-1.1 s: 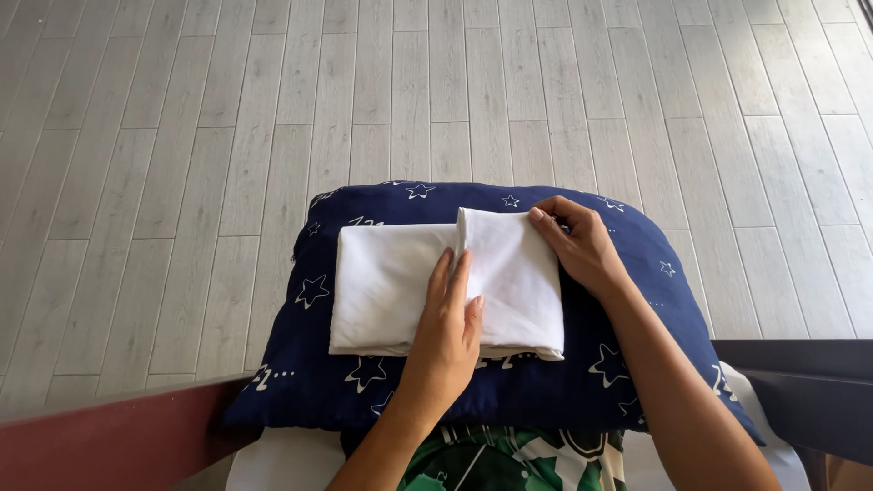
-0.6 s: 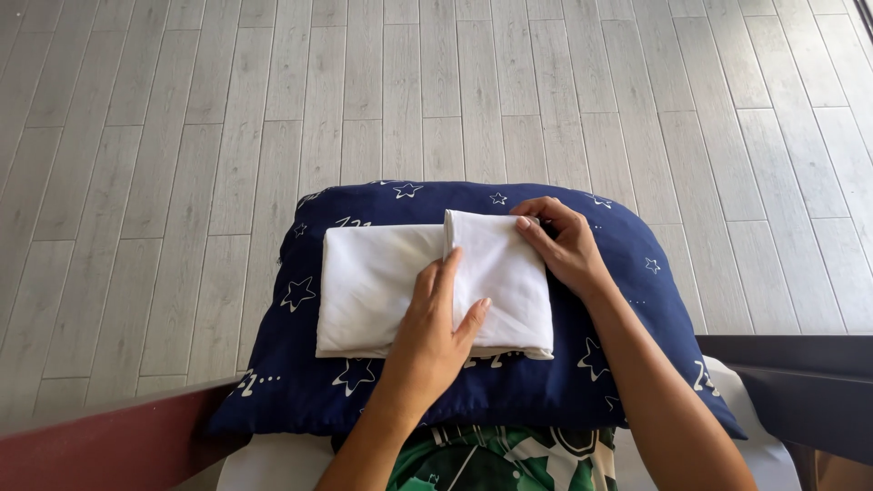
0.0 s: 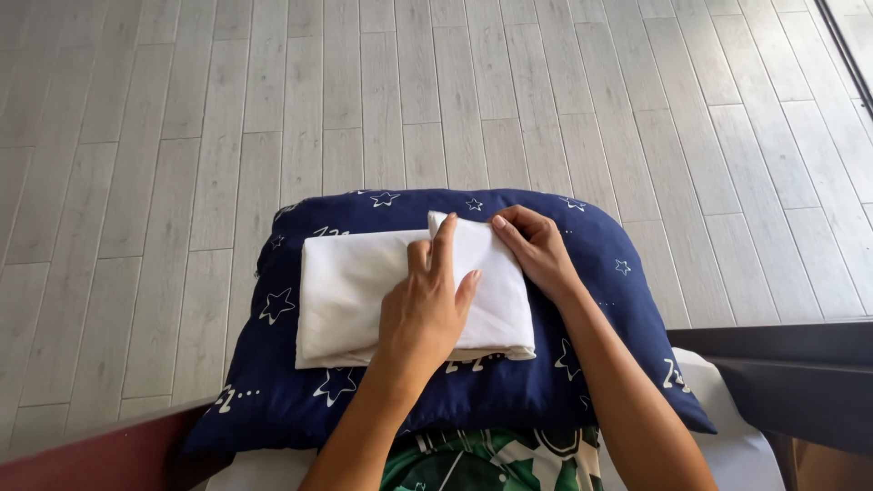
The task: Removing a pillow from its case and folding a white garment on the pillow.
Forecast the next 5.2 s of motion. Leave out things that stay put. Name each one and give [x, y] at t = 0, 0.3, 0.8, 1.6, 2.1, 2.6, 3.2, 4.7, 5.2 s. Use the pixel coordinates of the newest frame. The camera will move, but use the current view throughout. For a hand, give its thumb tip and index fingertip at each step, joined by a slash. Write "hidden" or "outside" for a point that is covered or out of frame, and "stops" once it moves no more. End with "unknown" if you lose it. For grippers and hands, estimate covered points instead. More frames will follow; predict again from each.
white folded garment: [415, 292] [410, 299] [403, 299] [396, 294] [401, 291] [406, 295] [408, 290] [415, 297] [410, 306]
left hand: [475, 271]/[447, 215] [445, 299]/[408, 249] [444, 314]/[414, 266] [510, 366]/[475, 290] [521, 358]/[484, 287] [530, 350]/[502, 274] [525, 331]/[520, 277] [424, 369]/[395, 309] [367, 351]/[357, 317]
right hand: [496, 218]/[490, 230] [477, 222]/[475, 232] [405, 234]/[410, 224] [408, 236]/[405, 203] [451, 231]/[447, 189] [484, 217]/[484, 200] [490, 214]/[497, 214] [445, 226]/[448, 235] [413, 232]/[432, 239]

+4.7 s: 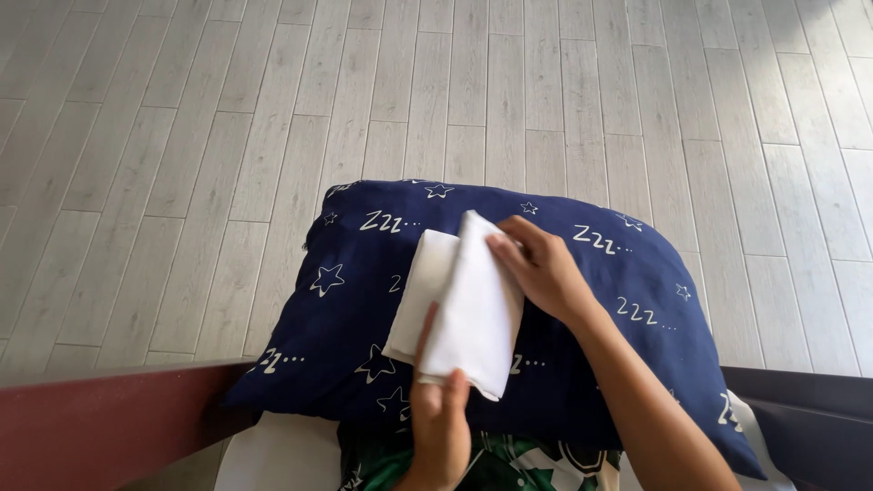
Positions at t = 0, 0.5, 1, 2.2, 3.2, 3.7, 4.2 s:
white folded garment: [461, 303] [454, 311] [460, 311] [490, 305] [539, 357] [508, 358] [495, 333]
left hand: [467, 376]/[440, 312] [409, 349]/[402, 315] [469, 316]/[438, 265] [436, 287]/[415, 250] [523, 348]/[509, 340] [461, 365]/[446, 356] [476, 347]/[468, 289]
right hand: [499, 237]/[499, 246] [466, 239]/[481, 248] [443, 247]/[444, 217] [543, 259]/[539, 226] [535, 345]/[535, 311] [547, 331]/[551, 306] [555, 270]/[537, 262]

